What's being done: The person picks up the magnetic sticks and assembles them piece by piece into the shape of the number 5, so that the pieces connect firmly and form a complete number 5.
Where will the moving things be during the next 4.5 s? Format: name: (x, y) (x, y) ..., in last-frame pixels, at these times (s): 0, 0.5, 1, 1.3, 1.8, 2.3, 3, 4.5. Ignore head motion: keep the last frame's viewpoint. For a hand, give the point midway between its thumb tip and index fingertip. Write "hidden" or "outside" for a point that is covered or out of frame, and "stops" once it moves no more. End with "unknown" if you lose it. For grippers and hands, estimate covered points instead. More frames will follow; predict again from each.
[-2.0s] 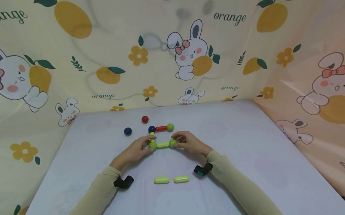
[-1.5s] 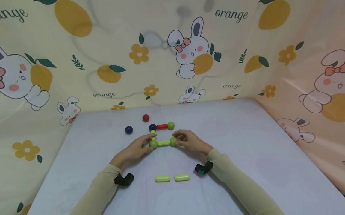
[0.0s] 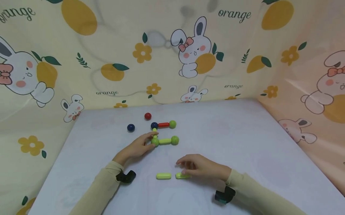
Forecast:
light green magnetic stick: (183, 176) (183, 176) (181, 174) (181, 173) (180, 170) (177, 164) (176, 154) (177, 149)
right hand: (182, 169) (183, 178) (182, 176) (181, 174) (181, 171) (179, 165) (178, 153) (181, 144)

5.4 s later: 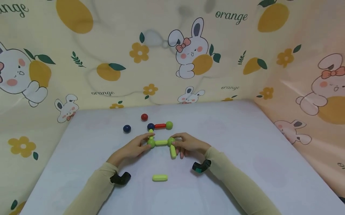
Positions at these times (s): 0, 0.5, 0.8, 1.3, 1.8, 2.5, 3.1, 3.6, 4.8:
dark blue magnetic ball: (127, 128) (127, 128) (127, 128) (127, 132) (136, 132) (168, 159) (171, 164) (172, 164) (177, 166)
left hand: (156, 139) (142, 128) (133, 125) (133, 132) (142, 132) (168, 161) (171, 167) (174, 167) (181, 166)

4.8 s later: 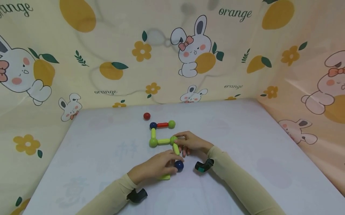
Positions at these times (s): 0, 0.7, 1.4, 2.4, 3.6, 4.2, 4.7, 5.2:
light green magnetic stick: (164, 177) (164, 177) (164, 177) (164, 177) (162, 178) (161, 167) (165, 161) (166, 160)
left hand: (184, 165) (179, 157) (164, 138) (151, 146) (162, 179) (163, 167) (166, 162) (167, 162)
right hand: (176, 139) (176, 139) (176, 140) (183, 147) (180, 159) stops

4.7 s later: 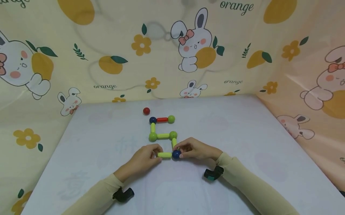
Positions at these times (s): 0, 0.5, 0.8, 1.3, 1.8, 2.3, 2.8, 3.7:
left hand: (165, 156) (166, 157) (166, 157) (166, 158) (161, 152) (158, 141) (149, 120) (148, 108)

